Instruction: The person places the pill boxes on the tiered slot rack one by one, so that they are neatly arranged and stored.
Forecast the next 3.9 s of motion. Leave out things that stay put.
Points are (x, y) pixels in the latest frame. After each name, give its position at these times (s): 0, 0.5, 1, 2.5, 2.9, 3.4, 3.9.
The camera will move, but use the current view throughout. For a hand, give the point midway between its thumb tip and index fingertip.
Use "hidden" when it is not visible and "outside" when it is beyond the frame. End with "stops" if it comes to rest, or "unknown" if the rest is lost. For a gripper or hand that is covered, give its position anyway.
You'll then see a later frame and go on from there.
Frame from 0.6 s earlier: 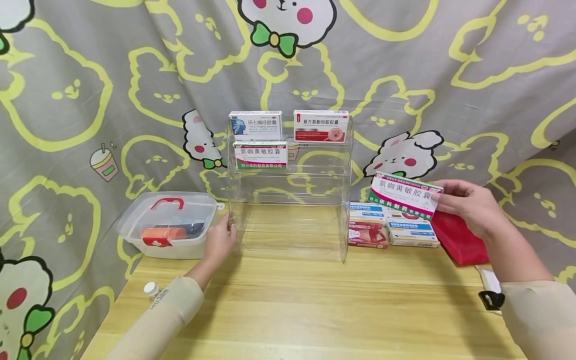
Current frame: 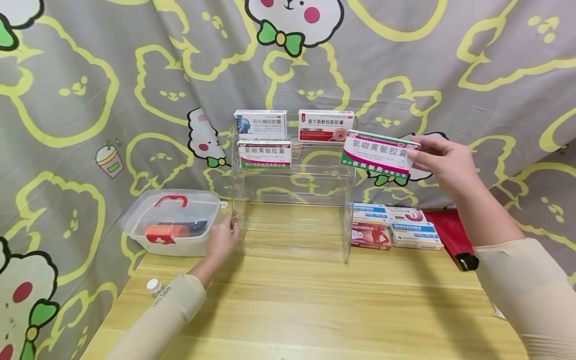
white, pink and green pill box: (379, 154) (332, 136) (326, 132) (317, 156) (321, 156) stops
right hand: (411, 146) (363, 125) (353, 123) (345, 153) (347, 148) (347, 142) (365, 127)

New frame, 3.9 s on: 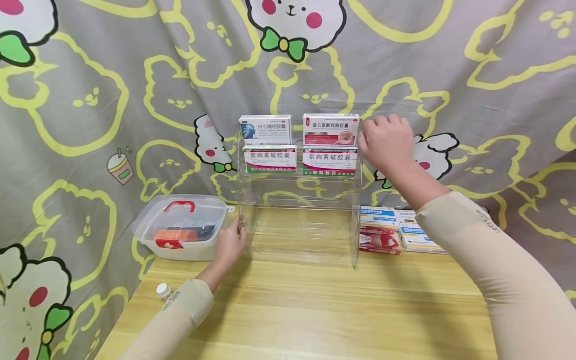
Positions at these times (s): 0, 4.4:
white, blue and yellow pill box: (421, 240) (433, 214)
right hand: (370, 130) (455, 209)

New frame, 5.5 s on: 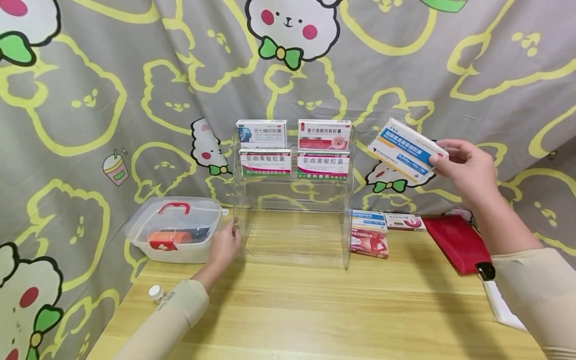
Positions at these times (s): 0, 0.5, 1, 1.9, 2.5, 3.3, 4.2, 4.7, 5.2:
white, blue and yellow pill box: (407, 152) (352, 159) (300, 164) (272, 181) (262, 187) (264, 191) stops
right hand: (435, 151) (379, 154) (321, 158) (286, 175) (276, 180) (284, 180) (297, 164) (352, 162) (378, 187)

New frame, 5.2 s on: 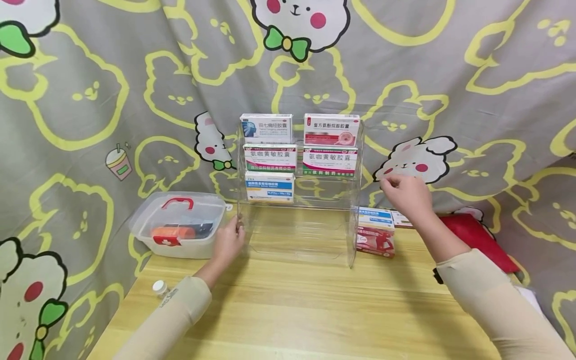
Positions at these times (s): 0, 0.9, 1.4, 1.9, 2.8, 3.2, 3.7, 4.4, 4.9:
red pill box: (374, 241) (374, 241) (373, 241) (376, 248) (390, 249) (395, 221) (401, 189) (375, 170) (331, 172)
right hand: (387, 186) (390, 229) (384, 241) (389, 249) (409, 246) (416, 218) (429, 185) (396, 160) (354, 161)

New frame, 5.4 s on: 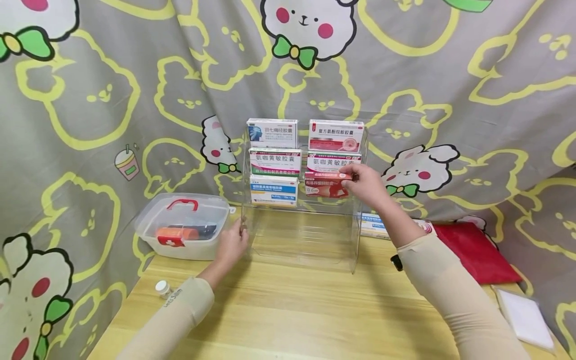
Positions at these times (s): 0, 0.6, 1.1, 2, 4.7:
red pill box: (327, 185) (323, 194) (323, 195) stops
right hand: (343, 177) (337, 186) (339, 190) (339, 190) (417, 234)

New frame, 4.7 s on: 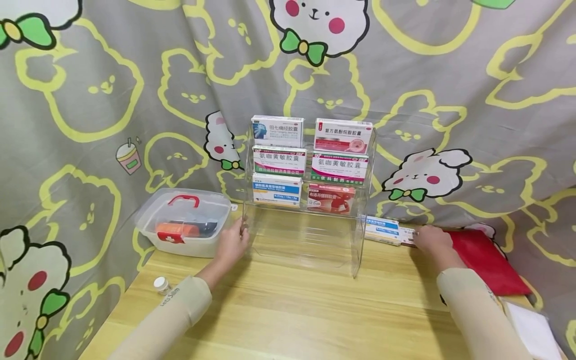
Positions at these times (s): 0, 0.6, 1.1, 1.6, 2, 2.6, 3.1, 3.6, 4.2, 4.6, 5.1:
white pill box with magenta ring: (410, 236) (413, 238) (420, 246) (427, 249) (441, 241) (435, 224) (429, 215) (396, 217) (342, 214) (313, 213) (284, 219)
right hand: (423, 240) (426, 240) (432, 244) (446, 245) (451, 231) (441, 207) (438, 198) (403, 194) (365, 199) (337, 197) (308, 208)

